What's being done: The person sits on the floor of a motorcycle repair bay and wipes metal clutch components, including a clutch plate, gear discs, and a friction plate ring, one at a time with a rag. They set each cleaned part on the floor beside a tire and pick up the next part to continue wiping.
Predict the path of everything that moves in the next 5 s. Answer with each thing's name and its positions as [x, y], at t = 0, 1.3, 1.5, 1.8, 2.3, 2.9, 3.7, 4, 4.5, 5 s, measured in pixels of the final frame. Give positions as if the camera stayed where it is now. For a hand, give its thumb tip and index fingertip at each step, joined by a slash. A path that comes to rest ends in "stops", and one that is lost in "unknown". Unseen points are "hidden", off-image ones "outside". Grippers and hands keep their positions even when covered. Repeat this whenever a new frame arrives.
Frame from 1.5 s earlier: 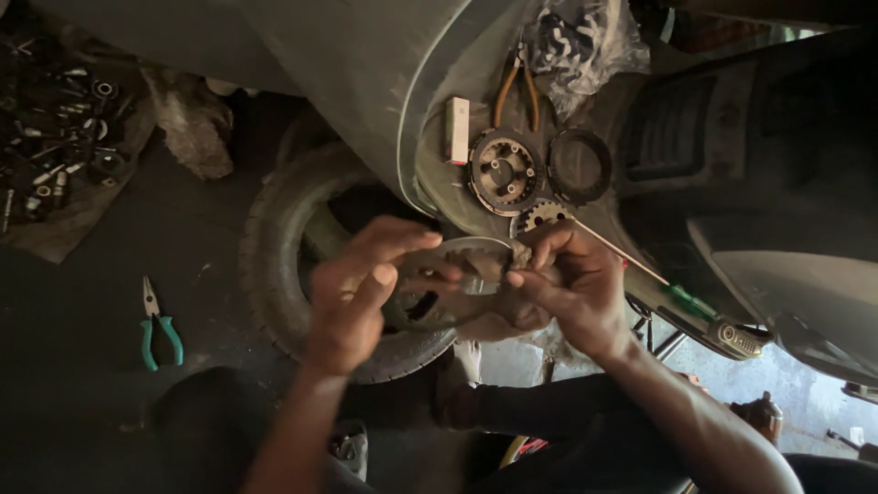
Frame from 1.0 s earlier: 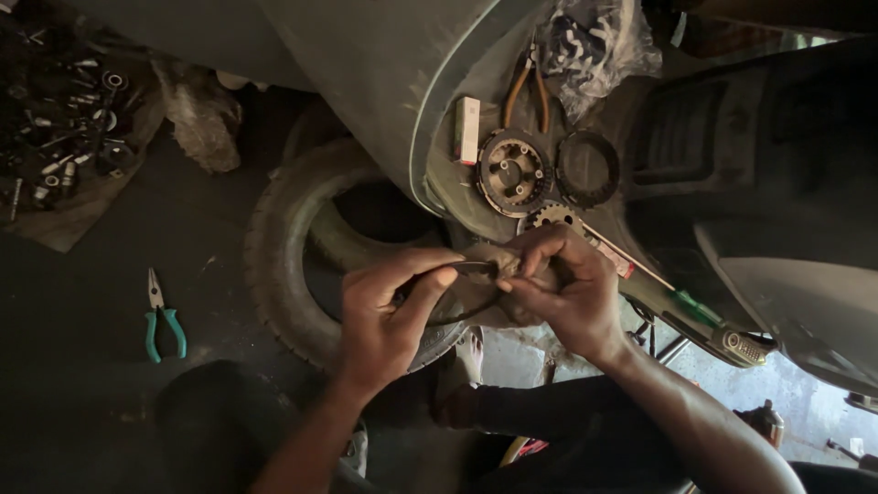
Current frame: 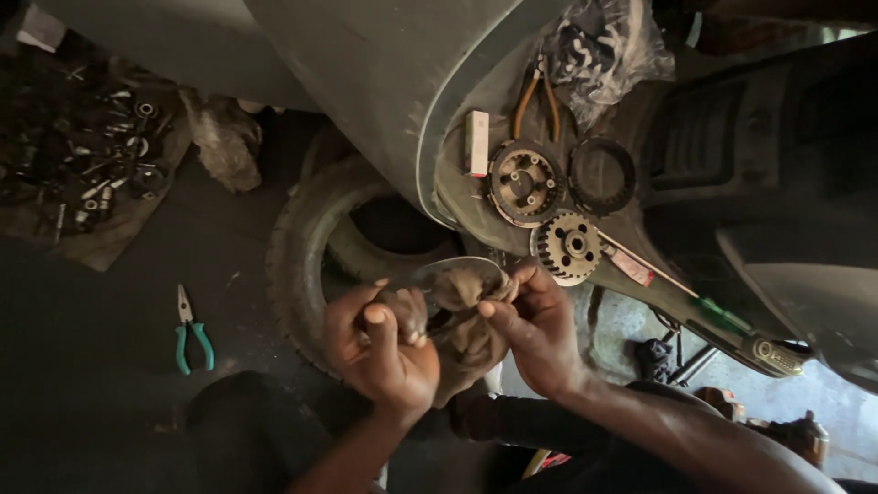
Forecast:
toothed steel clutch plate: [446, 294] [437, 300] [449, 311] [449, 308] [424, 291] [422, 292] [440, 302] [442, 297] [429, 288] [404, 287]
brown cloth rag: [469, 329] [487, 275] [495, 289] [491, 298] [466, 349] [512, 277] [511, 265] [505, 267] [473, 302] [475, 275]
left hand: [378, 308]/[383, 287] [424, 276]/[428, 269] [451, 290]/[450, 284] [446, 289]/[445, 281] [373, 277]/[381, 276] [363, 278]/[372, 277] [418, 285]/[418, 282] [407, 284]/[413, 288] [352, 319]/[363, 292] [397, 280]/[396, 249]
right hand: [488, 306]/[505, 293] [521, 293]/[526, 263] [509, 298]/[519, 275] [498, 295]/[515, 268] [475, 333]/[481, 297] [548, 274]/[528, 254] [507, 298]/[531, 239] [499, 294]/[521, 239] [459, 327]/[470, 261] [468, 303]/[490, 245]

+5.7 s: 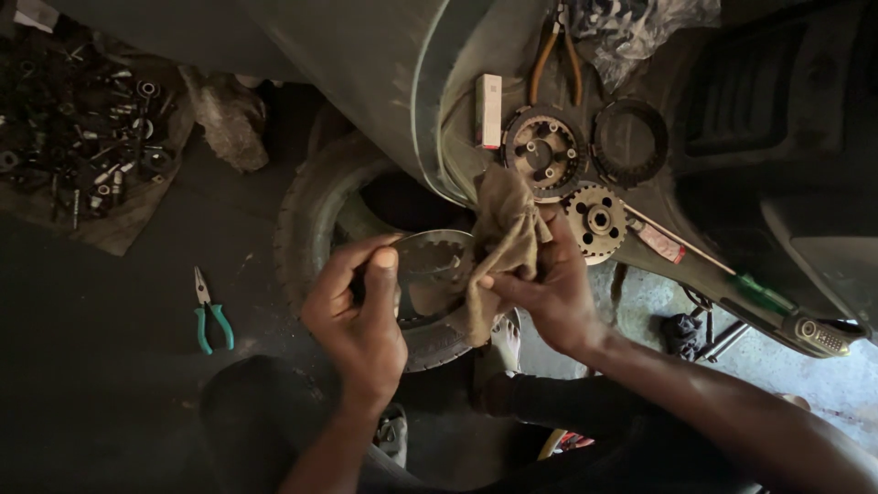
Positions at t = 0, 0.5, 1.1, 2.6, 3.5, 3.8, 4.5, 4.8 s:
toothed steel clutch plate: [431, 274] [438, 271] [422, 256] [489, 263] [468, 296] [445, 298] [430, 269] [464, 271]
brown cloth rag: [502, 247] [474, 294] [479, 326] [433, 345] [561, 233] [496, 264] [439, 349] [454, 368]
left hand: [386, 252]/[395, 242] [353, 293]/[363, 272] [406, 289]/[376, 194] [446, 287]/[484, 237] [405, 300]/[479, 231] [386, 284]/[438, 238] [362, 296]/[411, 212] [406, 308]/[460, 230]
right hand: [487, 272]/[507, 219] [454, 325]/[464, 269] [486, 327]/[502, 306] [458, 345]/[473, 318] [560, 239]/[605, 209] [504, 270]/[528, 247] [485, 326]/[463, 326] [459, 354]/[462, 335]

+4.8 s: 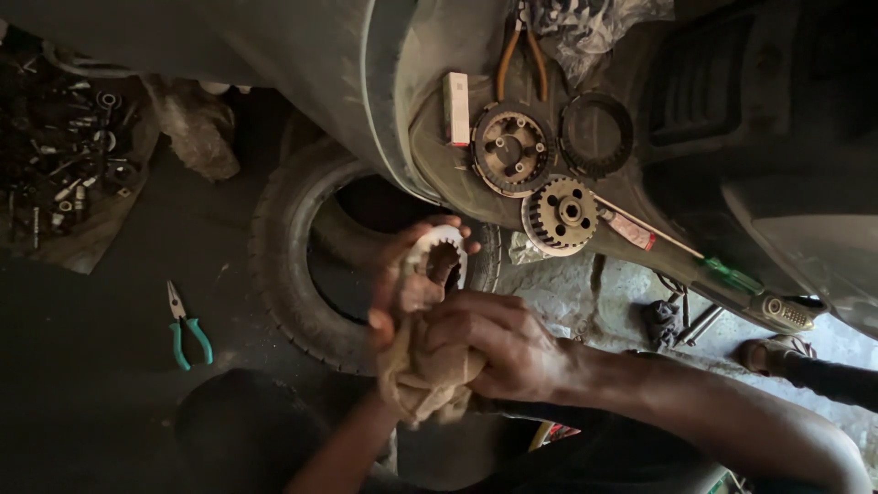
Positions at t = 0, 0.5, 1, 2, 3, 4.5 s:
toothed steel clutch plate: [431, 272] [366, 281] [408, 280] [699, 127] hidden [520, 304]
brown cloth rag: [425, 370] [617, 149] [580, 59] stops
splined metal clutch hub: [560, 215] [560, 215] [560, 215] [536, 226] [532, 258] [442, 362]
left hand: [372, 314]/[426, 229] [301, 314]/[341, 222] [342, 283]/[398, 220] [520, 259]/[520, 255] [492, 283]/[499, 276] [385, 312]/[490, 310]
right hand: [431, 356]/[433, 336] [710, 108]/[777, 65] [636, 83]/[662, 15] [750, 151]/[740, 149] [716, 175]/[709, 193] [506, 253]/[512, 274]

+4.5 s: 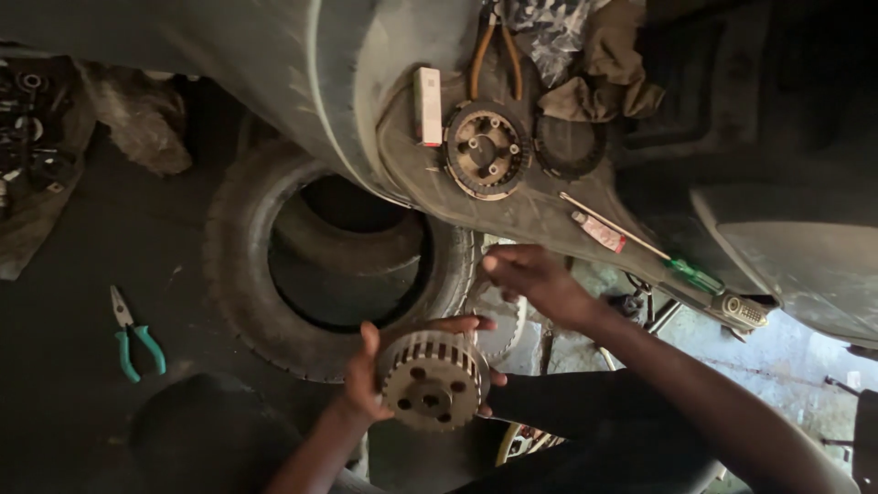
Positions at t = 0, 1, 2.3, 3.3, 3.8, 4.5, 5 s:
toothed steel clutch plate: [499, 316] hidden [459, 290] [533, 231] [604, 199] [556, 316] [532, 315]
splined metal clutch hub: [434, 380] [421, 344] [436, 374] [342, 364] [330, 417] outside [421, 461]
left hand: [365, 320]/[473, 322] [353, 313]/[441, 280] [366, 328]/[479, 309] [273, 317]/[370, 253] [274, 336]/[360, 261] [287, 348]/[396, 258] [308, 310]/[406, 219]
right hand: [488, 263]/[492, 285] [578, 180]/[584, 158] [468, 287]/[443, 255] [582, 196]/[571, 188] [654, 160]/[647, 156] [530, 294]/[496, 253] [508, 307]/[490, 278]

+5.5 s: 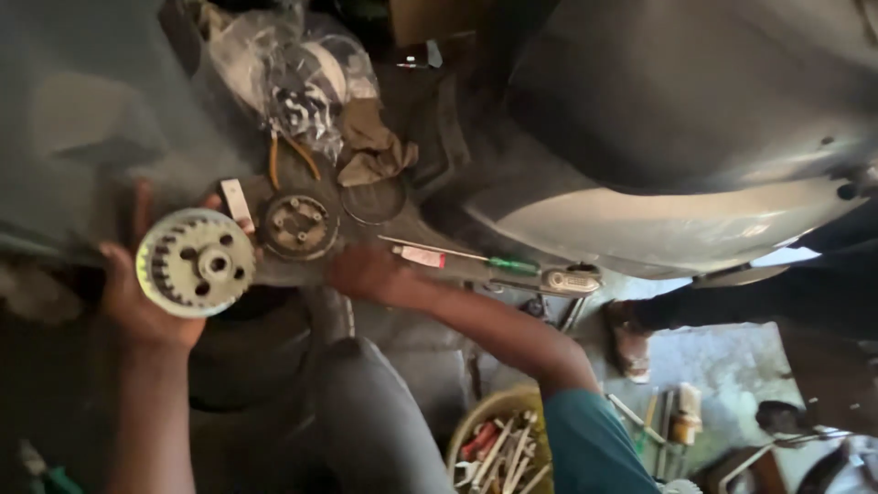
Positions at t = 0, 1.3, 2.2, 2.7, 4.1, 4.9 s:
splined metal clutch hub: [196, 262] [250, 226] [241, 136] [224, 135] [205, 192] [128, 334]
left hand: [101, 257]/[156, 194] [193, 191]/[191, 139] [202, 83]/[222, 72] [177, 70]/[169, 38] [83, 140]/[194, 105] outside/[114, 236]
right hand: [342, 290]/[340, 284] [451, 238]/[442, 241] [489, 252]/[478, 242] [532, 261]/[518, 254] [477, 210]/[468, 199] [471, 210]/[462, 200]

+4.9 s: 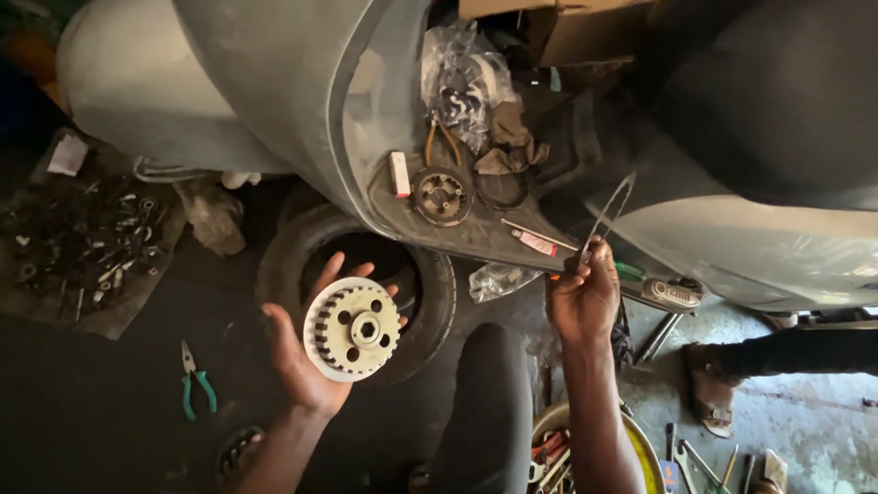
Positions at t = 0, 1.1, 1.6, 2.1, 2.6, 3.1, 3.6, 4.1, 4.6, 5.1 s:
toothed steel clutch plate: [608, 220] [457, 229] [436, 235] stops
splined metal clutch hub: [353, 329] [344, 335] [342, 343] [349, 336] [340, 331] [324, 325] [325, 325] [323, 311] [310, 298] [299, 303]
black tabbed friction plate ring: [502, 188] [502, 188] [489, 190] [534, 202] [599, 190] [594, 205] [587, 189] [542, 199] [236, 301] [230, 308]
left hand: [259, 305]/[341, 254] [255, 306]/[343, 263] [252, 318]/[340, 271] [263, 307]/[348, 262] [257, 299]/[342, 259] [239, 292]/[330, 253] [238, 294]/[327, 253] [237, 287]/[320, 244] [222, 277]/[302, 230] [240, 285]/[286, 234]
right hand: [605, 251]/[597, 241] [504, 209]/[507, 204] [495, 194]/[507, 193] [569, 193]/[559, 189] [601, 236]/[599, 224] [600, 256]/[602, 242] [597, 247]/[600, 234] [569, 244]/[571, 232] [371, 325]/[371, 318] [354, 344]/[348, 336]

